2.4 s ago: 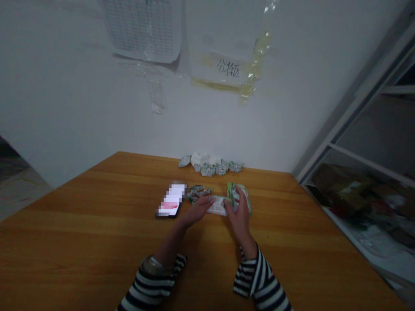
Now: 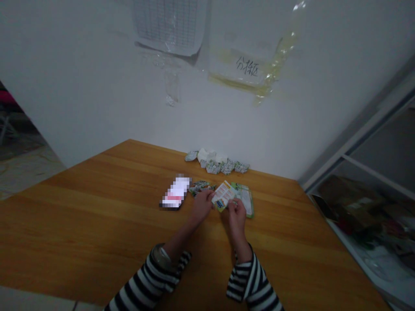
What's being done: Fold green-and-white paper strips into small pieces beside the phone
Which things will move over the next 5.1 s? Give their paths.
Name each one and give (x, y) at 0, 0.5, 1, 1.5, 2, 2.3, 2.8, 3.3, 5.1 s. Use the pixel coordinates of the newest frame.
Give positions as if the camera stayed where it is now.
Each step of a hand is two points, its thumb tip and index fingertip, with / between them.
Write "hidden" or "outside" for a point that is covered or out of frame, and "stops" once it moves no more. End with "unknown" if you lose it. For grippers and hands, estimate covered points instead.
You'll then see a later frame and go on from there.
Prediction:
small printed paper sheet: (223, 196) (224, 200) (231, 194) (231, 195) (230, 196) (229, 196) (229, 197) (229, 204) (225, 209)
left hand: (214, 194)/(216, 200) (221, 198)/(219, 199) (224, 200)/(228, 197) (226, 194)/(224, 198) (226, 194)/(222, 188) (225, 194)/(227, 189) (224, 194)/(226, 190) (228, 200)/(231, 204) (222, 201)/(223, 205)
right hand: (232, 201)/(230, 200) (231, 205)/(229, 196) (234, 200)/(231, 199) (232, 198)/(231, 202) (231, 199)/(230, 201) (230, 200)/(230, 203) (230, 200)/(229, 202) (234, 199)/(235, 193) (233, 203)/(228, 210)

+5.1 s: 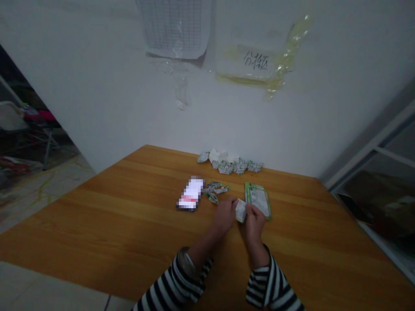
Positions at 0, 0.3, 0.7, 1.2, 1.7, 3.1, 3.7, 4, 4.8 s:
small printed paper sheet: (241, 210) (240, 209) (239, 210) (228, 202) (225, 208) (227, 210) stops
left hand: (237, 202)/(238, 205) (236, 202)/(238, 205) (233, 207)/(234, 210) (224, 197)/(223, 203) (223, 197)/(221, 205) (227, 201)/(224, 208) (226, 201)/(223, 208) (227, 201)/(223, 208) (227, 201)/(226, 203)
right hand: (248, 204)/(243, 211) (247, 204)/(242, 209) (247, 203)/(241, 209) (237, 204)/(230, 209) (228, 212)/(226, 201) (231, 206)/(229, 203) (232, 205)/(230, 215) stops

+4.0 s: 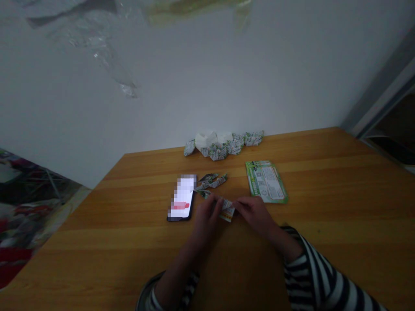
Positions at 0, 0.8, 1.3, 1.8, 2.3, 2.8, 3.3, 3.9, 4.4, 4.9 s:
small printed paper sheet: (226, 210) (227, 211) (228, 211) (232, 215) (232, 215) (230, 212) (226, 205) (227, 196) (232, 194) (234, 195)
left hand: (223, 200)/(221, 210) (223, 199)/(224, 201) (228, 203)/(226, 203) (231, 208)/(228, 211) (229, 206)/(228, 212) (227, 204)/(228, 206) (221, 199)/(219, 206) (220, 200)/(220, 202) (225, 201)/(224, 203) (227, 200)/(226, 196)
right hand: (233, 202)/(235, 216) (232, 203)/(236, 215) (232, 202)/(236, 216) (233, 201)/(240, 213) (231, 205)/(235, 217) (227, 214)/(232, 221) (230, 206)/(228, 208) (233, 201)/(230, 197) (234, 200)/(236, 203) (235, 198)/(239, 190)

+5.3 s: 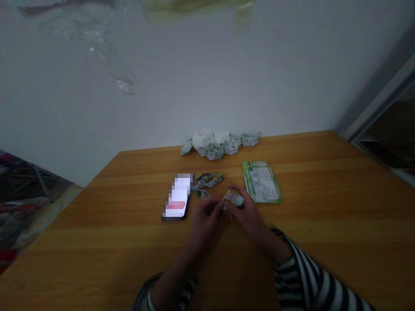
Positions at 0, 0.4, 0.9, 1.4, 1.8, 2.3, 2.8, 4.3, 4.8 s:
small printed paper sheet: (233, 200) (232, 199) (228, 199) (224, 204) (222, 206) (222, 206) (224, 210) (224, 201) (217, 201)
left hand: (225, 204)/(225, 206) (225, 203)/(225, 205) (226, 202)/(223, 205) (223, 201)/(223, 200) (217, 196)/(224, 199) (223, 201)/(222, 209) (222, 202)/(221, 213) (221, 199)/(224, 198) (216, 205)/(216, 207)
right hand: (226, 202)/(229, 188) (230, 198)/(228, 187) (231, 195)/(230, 199) (229, 199)/(229, 200) (228, 208)/(223, 208) (227, 201)/(223, 207) (226, 203)/(229, 219) (225, 205)/(219, 189) (226, 209)/(223, 193)

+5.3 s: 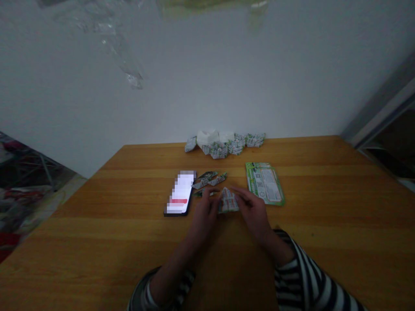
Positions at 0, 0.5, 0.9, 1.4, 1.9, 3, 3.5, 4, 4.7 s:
small printed paper sheet: (228, 201) (226, 198) (227, 197) (228, 199) (228, 199) (227, 199) (225, 194) (228, 197) (230, 187)
left hand: (220, 198)/(221, 194) (226, 208)/(224, 190) (226, 204)/(225, 189) (225, 201)/(227, 191) (224, 199)/(228, 191) (219, 199)/(225, 191) (217, 198)/(218, 192) (220, 200)/(208, 196) (213, 194)/(206, 185)
right hand: (236, 196)/(230, 190) (230, 208)/(226, 187) (231, 204)/(226, 188) (228, 207)/(224, 190) (229, 203)/(224, 191) (232, 200)/(230, 196) (234, 199)/(233, 191) (237, 197)/(238, 195) (240, 193)/(236, 188)

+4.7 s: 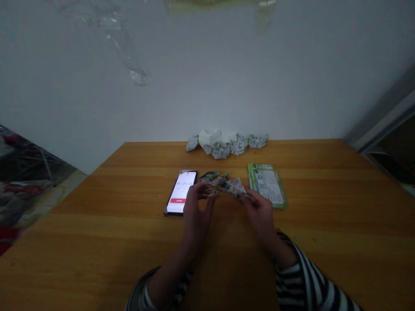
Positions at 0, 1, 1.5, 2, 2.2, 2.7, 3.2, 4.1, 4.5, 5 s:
small printed paper sheet: (232, 188) (224, 205) (223, 205) (224, 206) (226, 198) (223, 201) (229, 203) (229, 198) (228, 194) (228, 194)
left hand: (215, 195)/(208, 185) (217, 194)/(232, 211) (219, 195)/(231, 203) (222, 199)/(233, 202) (220, 197)/(225, 191) (218, 196)/(221, 196) (224, 208)/(228, 200) (223, 196)/(223, 194) (224, 203)/(225, 188) (224, 199)/(225, 199)
right hand: (242, 195)/(238, 189) (236, 197)/(231, 191) (235, 197)/(236, 204) (233, 199)/(232, 203) (235, 198)/(234, 201) (233, 201)/(231, 201) (236, 199)/(233, 200) (237, 196)/(235, 189) (233, 205)/(230, 190) (235, 199)/(234, 200)

